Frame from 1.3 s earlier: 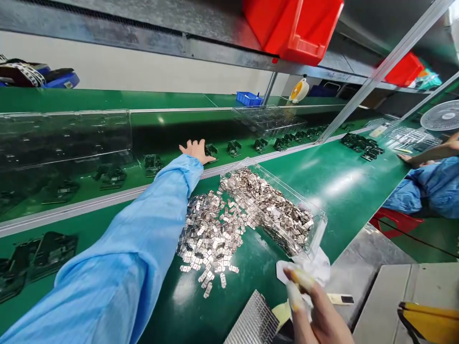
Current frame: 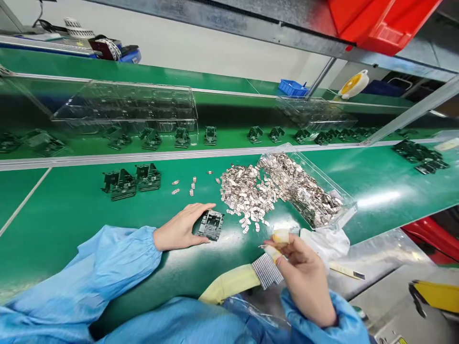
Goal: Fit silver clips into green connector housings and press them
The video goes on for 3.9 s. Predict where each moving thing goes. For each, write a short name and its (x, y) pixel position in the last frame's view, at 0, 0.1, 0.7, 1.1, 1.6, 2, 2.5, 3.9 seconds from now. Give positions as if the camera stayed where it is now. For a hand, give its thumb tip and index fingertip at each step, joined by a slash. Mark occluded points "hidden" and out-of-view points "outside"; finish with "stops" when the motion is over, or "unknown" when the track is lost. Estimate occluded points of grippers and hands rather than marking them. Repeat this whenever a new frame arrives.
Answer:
green connector housing: (211, 226) (218, 230) (260, 268) (259, 270) (263, 280) (273, 305) (303, 268) (304, 284)
left hand: (210, 239)/(217, 206) (220, 242)/(225, 215) (260, 282)/(260, 251) (255, 269)/(263, 256) (260, 279)/(266, 266) (269, 304)/(276, 288) (305, 273)/(297, 249) (298, 287)/(299, 267)
right hand: (270, 247)/(269, 243) (265, 256)/(267, 254) (265, 276)/(274, 269) (262, 275)/(274, 268) (264, 281)/(277, 276) (278, 312)/(288, 302) (272, 282)/(267, 289) (307, 301)/(304, 294)

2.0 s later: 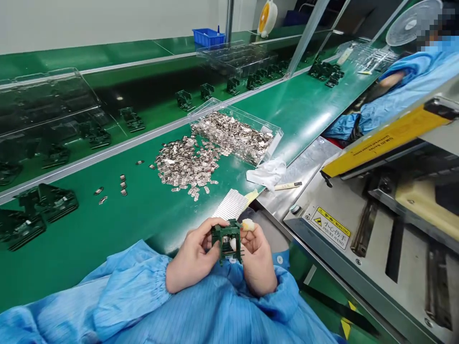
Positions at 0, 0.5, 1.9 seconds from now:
green connector housing: (227, 240) (242, 199) (242, 211)
left hand: (223, 241)/(227, 226) (245, 202)/(238, 188) (240, 215)/(240, 201)
right hand: (233, 242)/(242, 230) (231, 224)/(230, 231) (251, 221)/(247, 218)

